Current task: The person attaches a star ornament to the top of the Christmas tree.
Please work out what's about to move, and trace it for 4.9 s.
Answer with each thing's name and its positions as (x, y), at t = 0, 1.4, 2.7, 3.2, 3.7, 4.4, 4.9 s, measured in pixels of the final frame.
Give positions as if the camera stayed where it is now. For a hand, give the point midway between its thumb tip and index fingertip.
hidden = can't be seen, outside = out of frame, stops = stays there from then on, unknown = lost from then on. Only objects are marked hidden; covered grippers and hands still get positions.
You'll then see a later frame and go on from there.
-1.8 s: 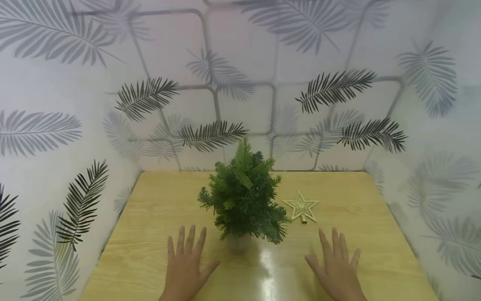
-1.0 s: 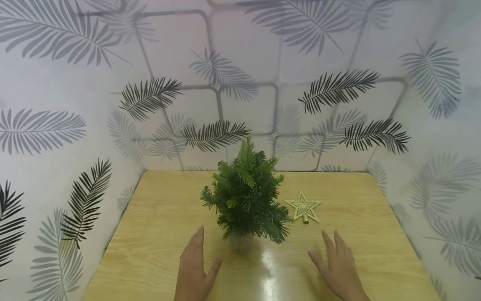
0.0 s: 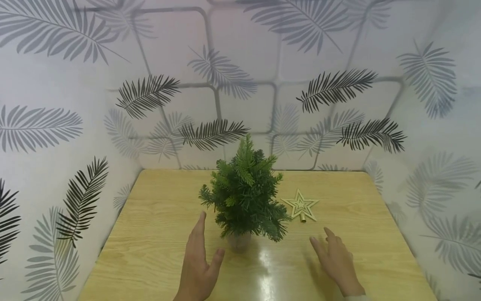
left hand: (217, 222) (222, 210) (228, 196) (232, 186) (237, 180) (243, 169) (248, 161)
right hand: (314, 226) (312, 217) (309, 216) (306, 215) (305, 213) (300, 212) (299, 214)

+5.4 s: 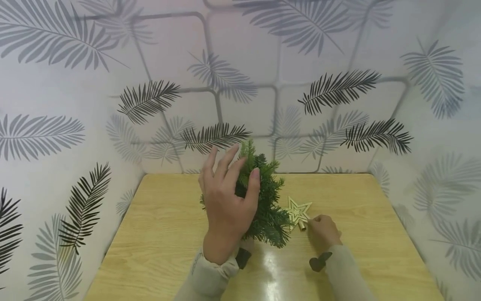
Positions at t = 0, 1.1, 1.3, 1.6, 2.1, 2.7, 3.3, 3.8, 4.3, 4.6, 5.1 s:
gold star tree topper: (298, 212) (298, 211) (299, 203) (301, 194) (303, 173) (306, 155) (300, 141) (304, 115) (296, 102) (284, 95) (267, 89)
right hand: (307, 220) (308, 221) (306, 214) (306, 205) (309, 189) (310, 175) (306, 164) (308, 146) (300, 136) (290, 131) (279, 127)

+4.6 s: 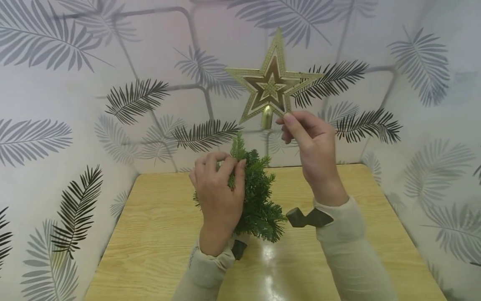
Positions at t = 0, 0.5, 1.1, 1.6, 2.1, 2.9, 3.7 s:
gold star tree topper: (271, 88) (253, 82) (235, 90) (234, 96) (238, 100) (235, 110) (237, 117)
right hand: (279, 123) (267, 121) (253, 127) (252, 131) (253, 135) (254, 141) (257, 147)

